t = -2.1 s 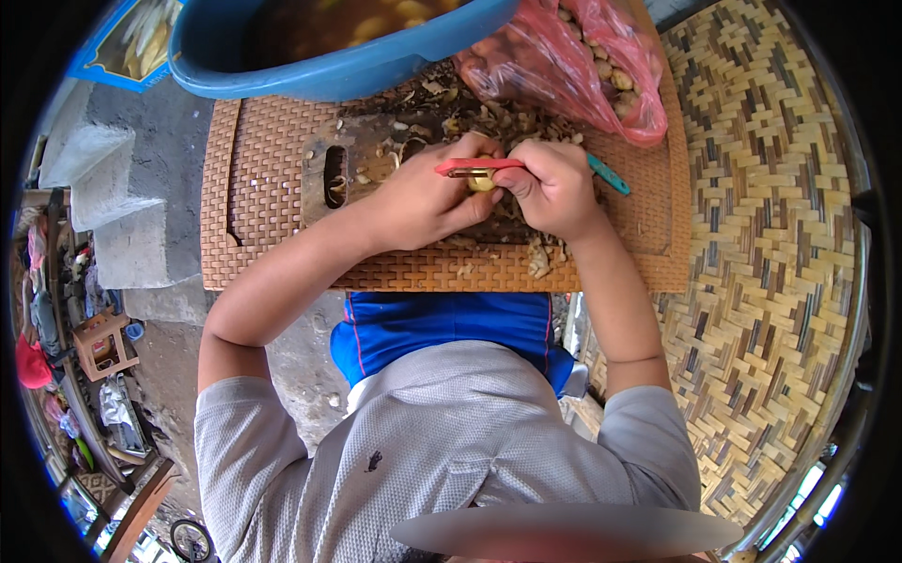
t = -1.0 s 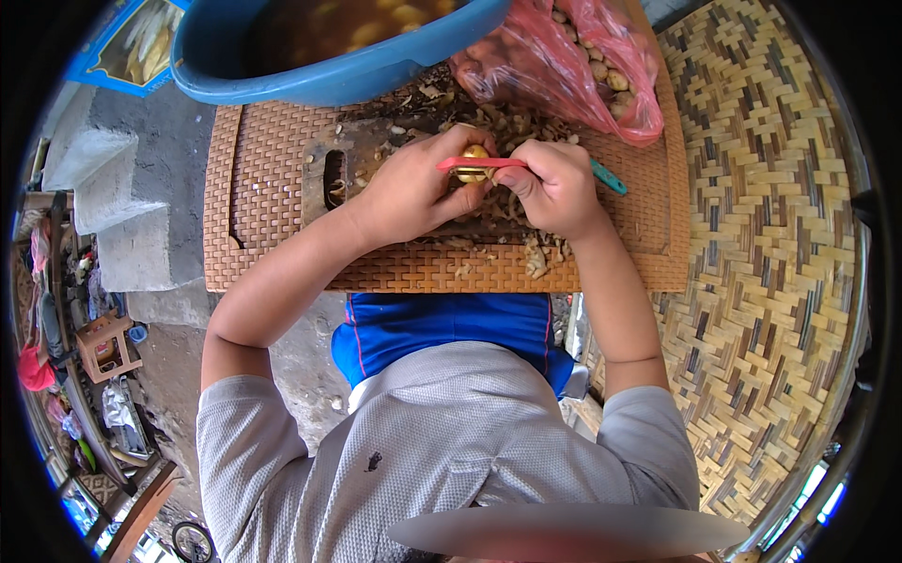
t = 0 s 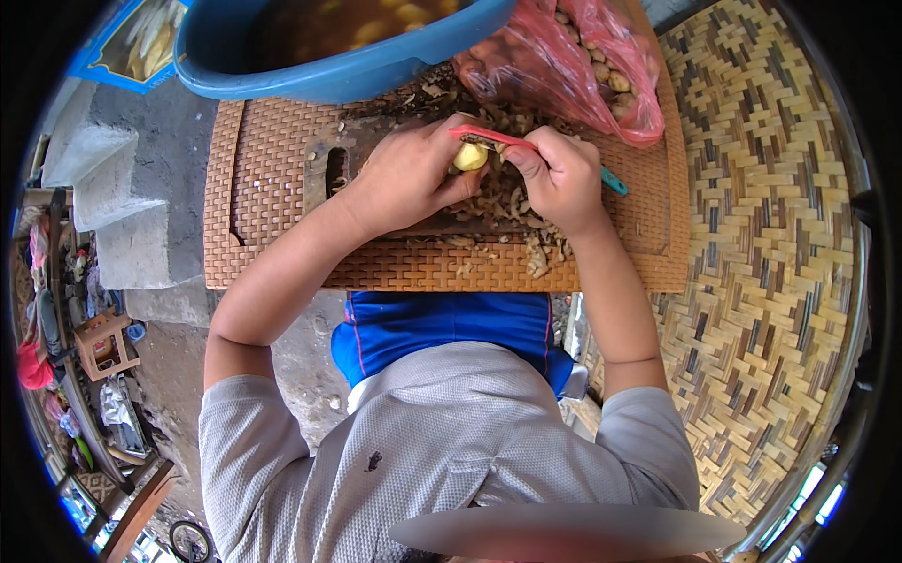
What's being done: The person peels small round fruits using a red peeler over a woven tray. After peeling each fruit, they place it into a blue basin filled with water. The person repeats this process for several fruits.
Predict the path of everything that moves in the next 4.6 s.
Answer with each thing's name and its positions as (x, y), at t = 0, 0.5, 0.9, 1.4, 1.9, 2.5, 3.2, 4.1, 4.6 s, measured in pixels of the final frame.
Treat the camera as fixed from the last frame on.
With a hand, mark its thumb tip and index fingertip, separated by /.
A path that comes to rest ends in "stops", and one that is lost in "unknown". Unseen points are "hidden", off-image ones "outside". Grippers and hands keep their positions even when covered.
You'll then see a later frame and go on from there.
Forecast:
red peeler: (495, 137) (509, 126) (504, 138) (490, 152) (492, 152) (495, 149) (491, 143) (483, 157) (483, 153)
small round yellow fruit: (471, 156) (478, 163) (469, 140) (479, 159) (480, 165) (475, 163) (485, 176) stops
left hand: (478, 181)/(475, 140) (490, 188)/(487, 148) (491, 163)/(487, 117) (490, 182)/(489, 146) (491, 186)/(487, 148) (487, 181)/(480, 141) (491, 197)/(490, 157) (497, 193)/(493, 156) (495, 199)/(497, 162)
right hand: (496, 151)/(523, 158) (519, 140)/(531, 151) (509, 153)/(529, 161) (494, 164)/(513, 168) (495, 163)/(515, 168) (507, 158)/(527, 168) (507, 151)/(521, 160) (495, 164)/(514, 169) (494, 164)/(516, 170)

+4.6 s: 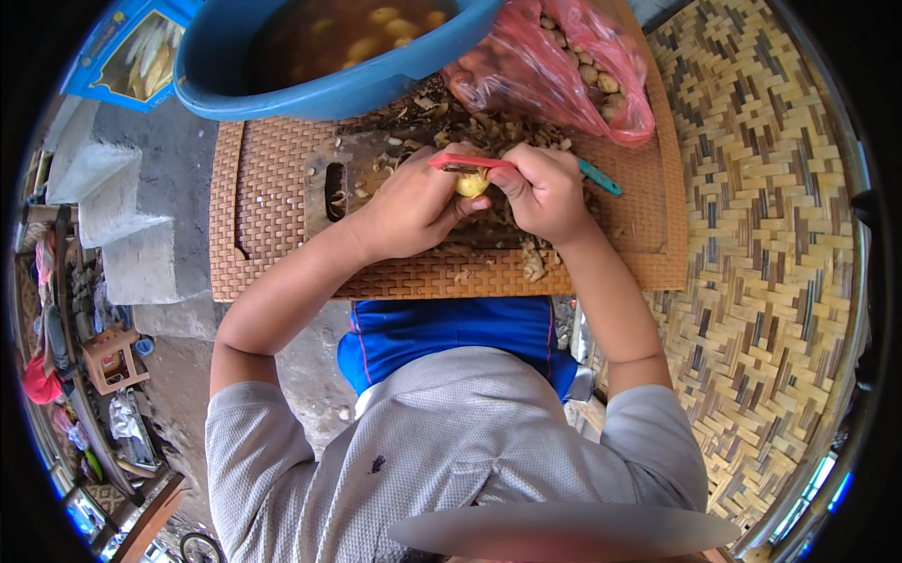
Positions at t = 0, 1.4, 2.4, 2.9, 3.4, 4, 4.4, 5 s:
red peeler: (474, 162) (489, 151) (488, 125) (461, 135) (452, 165) (455, 165) (450, 175) (443, 170)
small round yellow fruit: (472, 182) (467, 172) (450, 144) (424, 137) (447, 168) (438, 163) (446, 177) (447, 190)
left hand: (488, 205)/(488, 169) (478, 191)/(487, 124) (463, 166)/(467, 112) (437, 158)/(441, 110) (462, 196)/(474, 148) (464, 192)/(481, 132) (466, 206)/(489, 145) (460, 216)/(491, 149)
right hand: (485, 172)/(508, 176) (492, 166)/(514, 170) (499, 142)/(504, 147) (479, 145)/(491, 158) (469, 171)/(490, 172) (466, 177)/(505, 175) (458, 183)/(495, 180) (460, 179)/(489, 182)

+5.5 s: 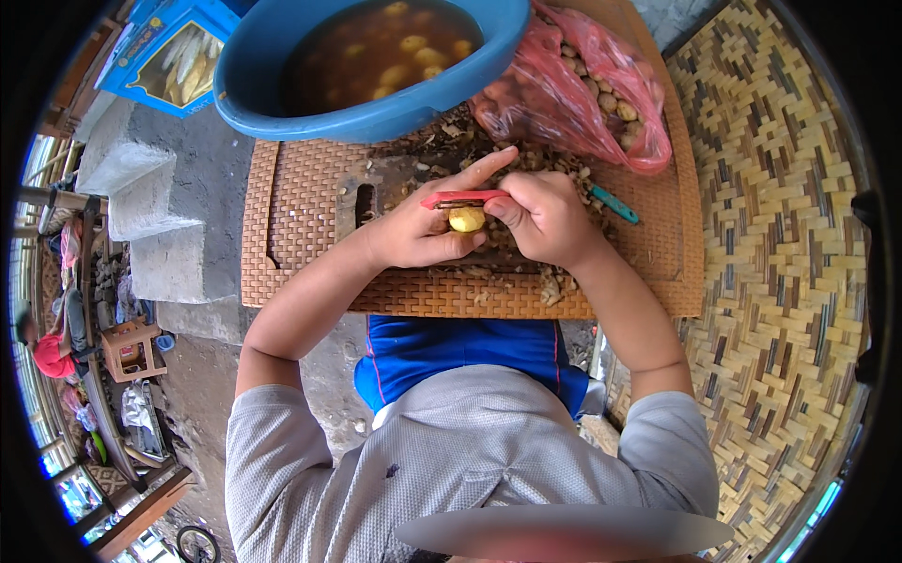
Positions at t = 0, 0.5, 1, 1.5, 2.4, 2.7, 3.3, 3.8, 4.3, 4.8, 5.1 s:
red peeler: (468, 197) (471, 184) (481, 188) (471, 201) (493, 177) (496, 181) (484, 187) (490, 174) (476, 189) stops
small round yellow fruit: (467, 217) (465, 208) (460, 202) (466, 213) (471, 201) (465, 188) (474, 183) (472, 184) (476, 188) (474, 193) (480, 201)
left hand: (475, 242)/(508, 169) (476, 237)/(509, 166) (476, 225)/(492, 135) (487, 237)/(496, 140) (484, 219)/(498, 165) (493, 211)/(485, 187) (499, 216)/(484, 176) (499, 211)/(478, 177) (501, 213)/(486, 177) (500, 216)/(487, 181) (497, 225)/(492, 195)
right hand: (479, 207)/(512, 210) (484, 199)/(510, 200) (494, 199)/(518, 203) (484, 210)/(517, 214) (504, 190)/(522, 195) (507, 190)/(528, 195) (495, 193)/(525, 200) (497, 183)/(528, 194) (491, 195)/(516, 202) (493, 192)/(521, 199) (490, 196)/(531, 202)

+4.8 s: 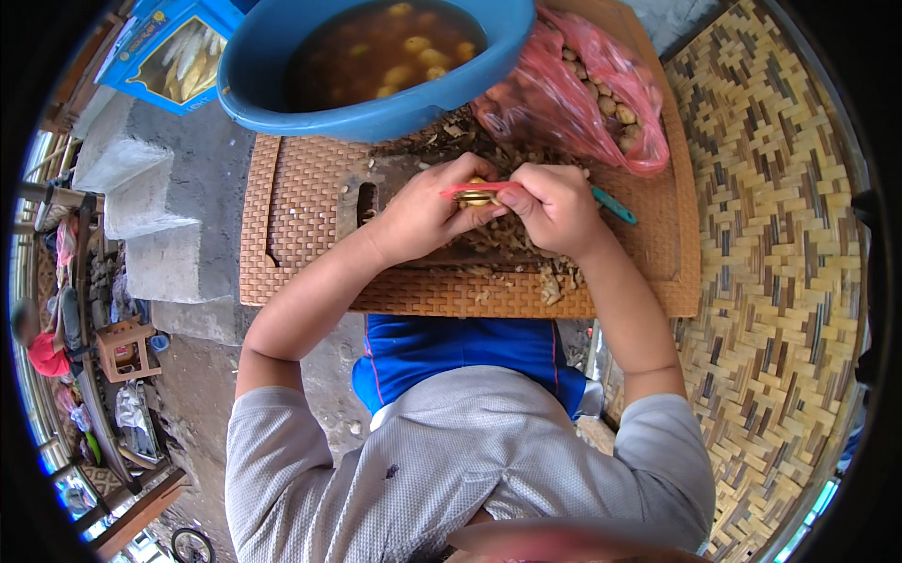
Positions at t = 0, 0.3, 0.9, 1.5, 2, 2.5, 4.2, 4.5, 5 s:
red peeler: (482, 187) (481, 189) (507, 166) (483, 202) (482, 196) (500, 175) (481, 190) stops
small round yellow fruit: (476, 193) (482, 201) (483, 209) (481, 204) (482, 211) (480, 194) (479, 193) (477, 192) (481, 199)
left hand: (502, 216)/(489, 181) (499, 225)/(494, 195) (503, 235)/(491, 210) (491, 229)/(487, 206) (496, 233)/(491, 209) (497, 220)/(496, 187) (492, 217)/(493, 176) stops
right hand: (496, 192)/(522, 200) (493, 195)/(533, 203) (516, 179)/(541, 189) (493, 206)/(529, 210) (489, 201)/(530, 206) (508, 182)/(537, 193) (494, 194)/(522, 203) (495, 195)/(528, 203) (494, 195)/(530, 203)

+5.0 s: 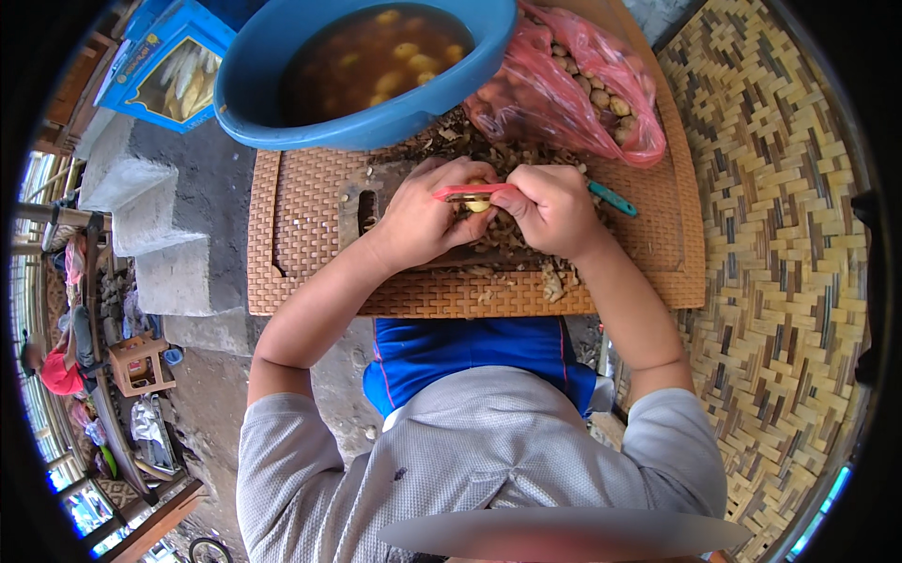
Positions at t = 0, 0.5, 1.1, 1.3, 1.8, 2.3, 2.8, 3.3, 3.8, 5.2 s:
red peeler: (475, 189) (474, 186) (480, 189) (481, 190) (511, 142) (500, 157) (476, 182) (544, 169) stops
small round yellow fruit: (478, 200) (478, 201) (478, 195) (477, 193) (466, 179) (437, 154) (401, 163) (365, 59) (413, 12) (413, 12)
left hand: (489, 216)/(490, 177) (491, 219)/(491, 179) (491, 217)/(498, 182) (491, 217)/(497, 178) (485, 202)/(473, 175) (416, 163)/(464, 145) (361, 174)/(427, 159) (368, 85)/(355, 59) (366, 118)/(369, 119) (381, 139)/(382, 119)
right hand: (489, 195)/(526, 201) (490, 191)/(522, 196) (491, 196)/(525, 202) (490, 194)/(522, 203) (529, 150)/(547, 165) (507, 167)/(528, 163) (479, 158)/(494, 138) (428, 110)/(430, 96) (456, 139)/(449, 141) (447, 156)/(450, 165)

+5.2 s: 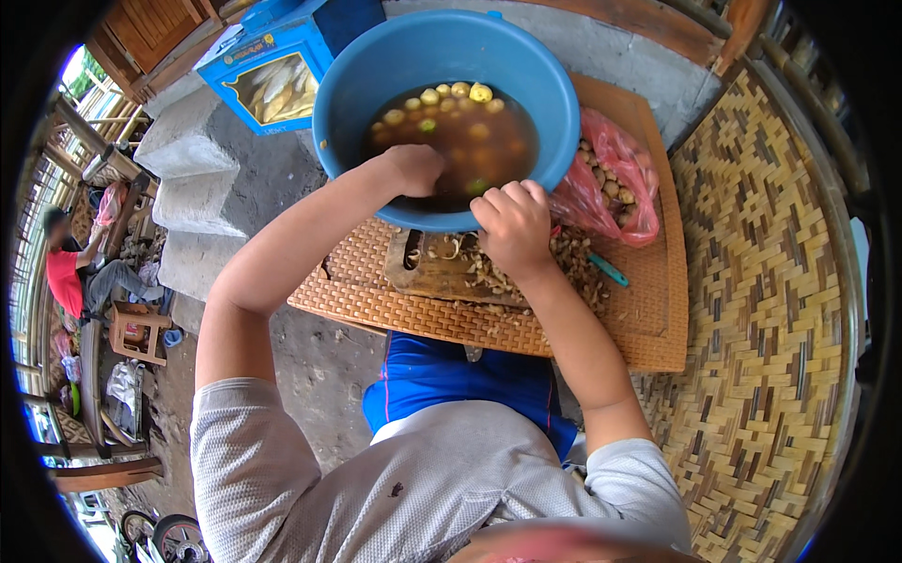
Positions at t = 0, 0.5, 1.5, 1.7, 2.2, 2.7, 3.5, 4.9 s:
small round yellow fruit: hidden (465, 154) (466, 138) (458, 133) (457, 130) (458, 131) (464, 126) hidden
left hand: (434, 192)/(438, 177) (465, 169)/(472, 143) (459, 129)/(484, 135) (451, 128)/(475, 131) (452, 132)/(470, 127) (453, 129)/(471, 128) (463, 113)/(474, 132) (432, 183)/(438, 170)

